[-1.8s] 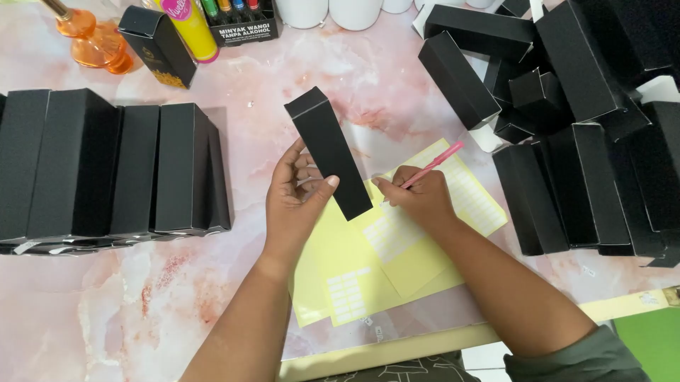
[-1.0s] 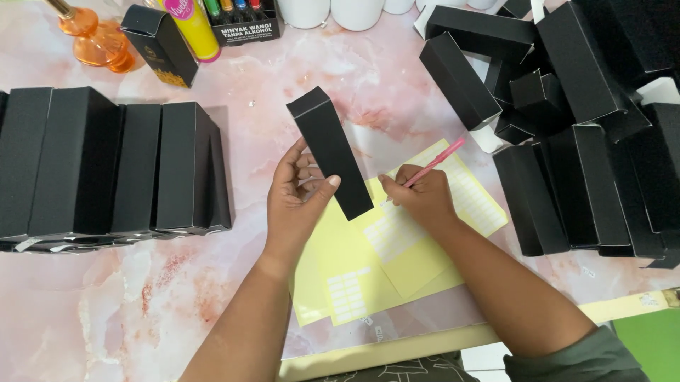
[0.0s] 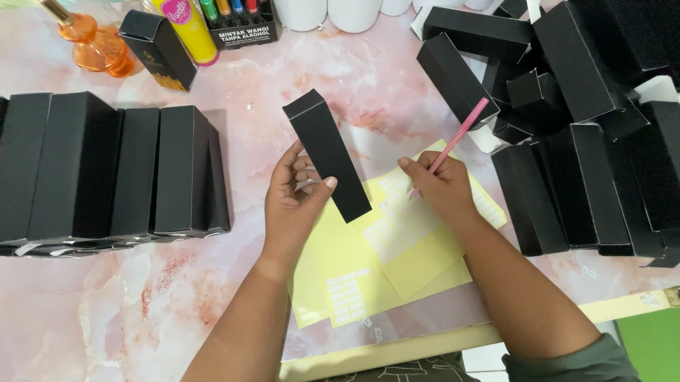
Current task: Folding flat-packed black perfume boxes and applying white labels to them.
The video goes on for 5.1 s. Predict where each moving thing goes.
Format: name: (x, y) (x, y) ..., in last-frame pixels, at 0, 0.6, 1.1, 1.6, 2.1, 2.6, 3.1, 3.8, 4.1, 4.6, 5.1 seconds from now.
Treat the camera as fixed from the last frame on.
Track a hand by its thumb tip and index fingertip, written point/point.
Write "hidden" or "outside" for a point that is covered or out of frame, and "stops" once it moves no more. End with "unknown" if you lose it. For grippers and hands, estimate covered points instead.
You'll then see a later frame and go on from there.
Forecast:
pink pen: (450, 146) (441, 147) (421, 150) (434, 177) (438, 175) (424, 148) (423, 161) stops
right hand: (401, 161)/(416, 182) (429, 183)/(444, 181) (422, 182)/(439, 184) (389, 185)/(406, 194) (391, 183)/(409, 195) (422, 175)/(436, 165) (391, 221)/(382, 199) (385, 221)/(384, 205) (385, 221)/(383, 204) (386, 222)/(386, 209) (386, 222)/(387, 210)

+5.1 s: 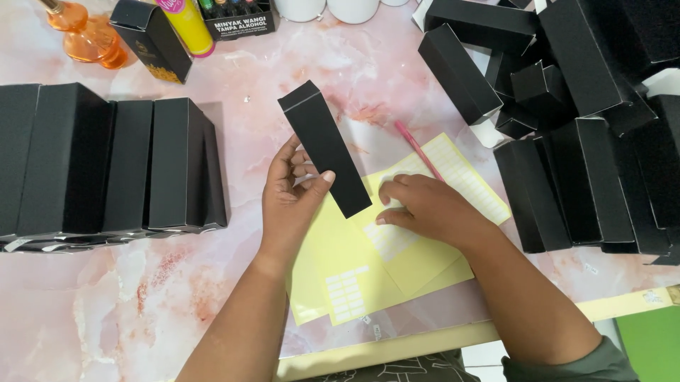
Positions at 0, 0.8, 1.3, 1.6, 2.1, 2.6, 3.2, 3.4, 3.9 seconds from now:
tall black perfume box: (325, 150) (326, 149) (326, 149) (328, 151) (328, 152) (344, 173) stops
small white label: hidden hidden hidden hidden (385, 190) (388, 189) (372, 205) stops
left hand: (328, 176)/(298, 140) (328, 176)/(298, 140) (328, 176)/(298, 141) (330, 177)/(300, 141) (330, 177)/(300, 141) (339, 178)/(318, 140) (372, 211)/(372, 176) stops
right hand: (385, 218)/(386, 206) (384, 219)/(386, 209) (382, 218)/(383, 209) (380, 219)/(381, 202) (391, 213)/(388, 194) (397, 203)/(392, 194) (387, 216)/(379, 210) (387, 218)/(377, 211) (378, 213)/(369, 199)

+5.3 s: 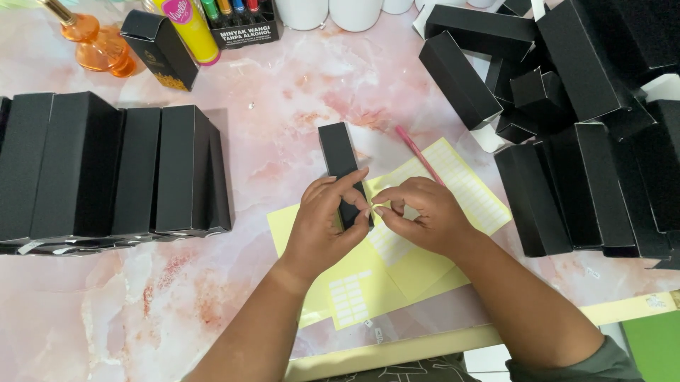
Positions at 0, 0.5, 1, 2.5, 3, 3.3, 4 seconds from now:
left hand: (366, 213)/(367, 177) (361, 210)/(362, 172) (352, 201)/(331, 154) (361, 210)/(353, 164) (368, 217)/(367, 174) (368, 217)/(366, 175) (360, 213)/(358, 168)

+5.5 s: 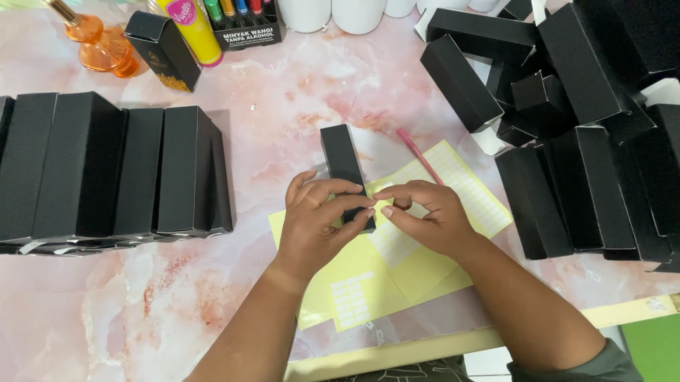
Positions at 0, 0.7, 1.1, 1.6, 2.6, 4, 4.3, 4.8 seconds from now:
tall black perfume box: (347, 174) (347, 174) (347, 174) (356, 167) (338, 160) (334, 157) (392, 185) (434, 204)
small white label: (377, 205) (375, 210) (380, 227) (378, 220) (376, 208) (376, 202) (378, 207) (383, 216)
left hand: (370, 211)/(369, 201) (371, 212)/(369, 206) (357, 203)/(360, 199) (358, 203)/(335, 155) (360, 198)/(310, 161) (354, 195)/(308, 160) (380, 240)/(364, 169) (402, 267)/(413, 203)
right hand: (385, 209)/(377, 196) (384, 211)/(374, 204) (383, 226)/(379, 223) (365, 230)/(380, 156) (379, 205)/(382, 204) (394, 206)/(412, 186) (428, 174)/(440, 124) (492, 129)/(476, 135)

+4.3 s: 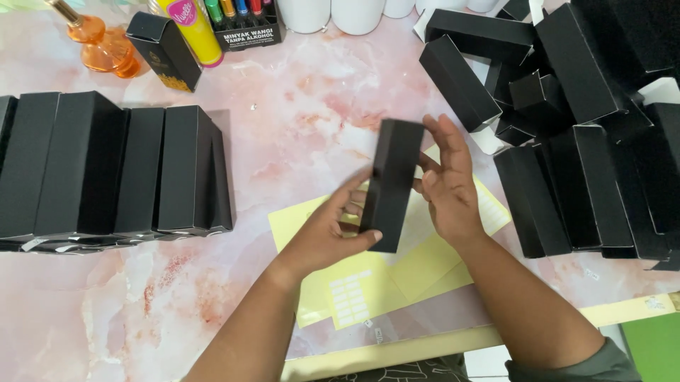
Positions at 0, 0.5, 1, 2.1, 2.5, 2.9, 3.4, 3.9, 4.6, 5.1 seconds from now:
tall black perfume box: (392, 185) (433, 203) (422, 169) (145, 160) (138, 162) (131, 163) stops
small white label: (378, 207) (383, 216) (388, 224) hidden hidden hidden hidden hidden hidden hidden
tall black perfume box: (592, 187) (592, 187) (592, 187) (592, 187) (592, 187) (592, 187) (592, 187) (592, 187) (586, 183) (582, 198)
left hand: (380, 240)/(364, 169) (402, 267)/(413, 203) (383, 229)/(383, 195) (172, 257)/(130, 237) (162, 252)/(119, 237) (248, 255)/(219, 232) (335, 176)/(334, 164) (402, 163)/(402, 133) (585, 165)/(562, 125) (573, 170)/(558, 117)
right hand: (427, 173)/(439, 124) (491, 129)/(476, 135) (472, 132)/(466, 119) (131, 110)/(138, 84) (120, 115)/(131, 81) (198, 132)/(200, 89) (361, 196)/(363, 168) (430, 198)/(441, 149) (570, 229)/(565, 210) (572, 238)/(588, 231)

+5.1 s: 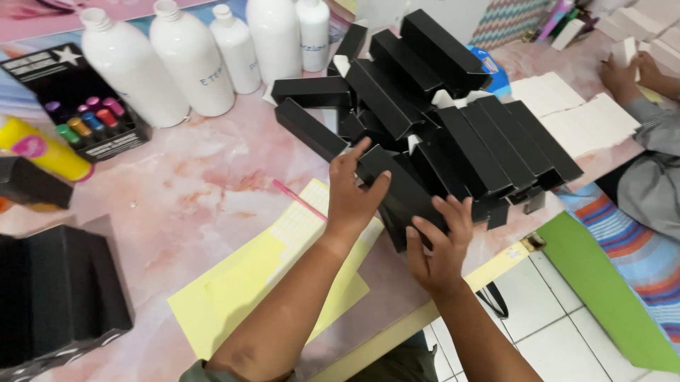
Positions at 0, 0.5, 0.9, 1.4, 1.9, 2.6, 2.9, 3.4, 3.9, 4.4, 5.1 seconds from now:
tall black perfume box: (402, 195) (247, 240) (268, 239) (272, 232) (268, 225) (269, 216) (267, 218) (263, 243) (251, 249) (253, 247) (257, 245)
left hand: (387, 177)/(367, 141) (237, 253)/(198, 224) (266, 270)/(230, 233) (248, 260)/(209, 233) (230, 250)/(212, 224) (237, 237)/(223, 220) (204, 244)/(208, 268) (255, 269)/(214, 224) (247, 268)/(235, 257) (220, 251)/(203, 227) (251, 271)/(242, 258)
right hand: (411, 226)/(415, 219) (272, 205)/(274, 199) (291, 194)/(289, 192) (290, 192)/(290, 189) (287, 196)/(293, 186) (295, 191)/(300, 186) (294, 192)/(298, 188) (284, 209)/(288, 199) (278, 246)/(278, 234) (281, 250)/(284, 242) (289, 214)/(284, 199)

